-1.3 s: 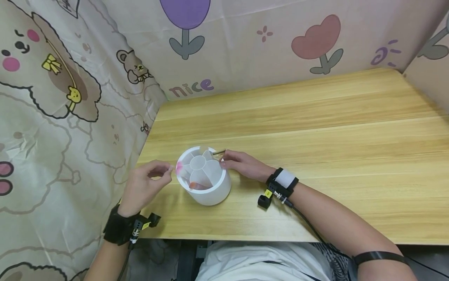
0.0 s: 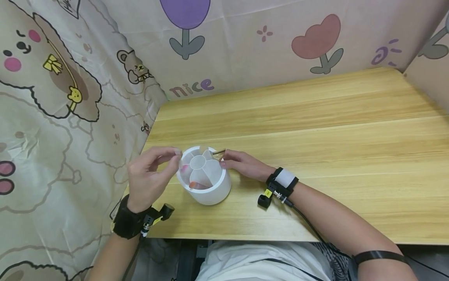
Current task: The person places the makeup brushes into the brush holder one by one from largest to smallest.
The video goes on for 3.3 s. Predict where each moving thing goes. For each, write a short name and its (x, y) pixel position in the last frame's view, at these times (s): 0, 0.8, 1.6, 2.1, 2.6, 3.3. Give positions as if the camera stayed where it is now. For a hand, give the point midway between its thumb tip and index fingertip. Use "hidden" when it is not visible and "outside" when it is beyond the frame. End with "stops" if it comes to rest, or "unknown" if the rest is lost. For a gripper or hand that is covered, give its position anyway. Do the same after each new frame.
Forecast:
small thin makeup brush: (180, 158) (200, 159) (211, 162) (212, 162) (212, 162) hidden
left hand: (178, 158) (200, 158) (213, 164) stops

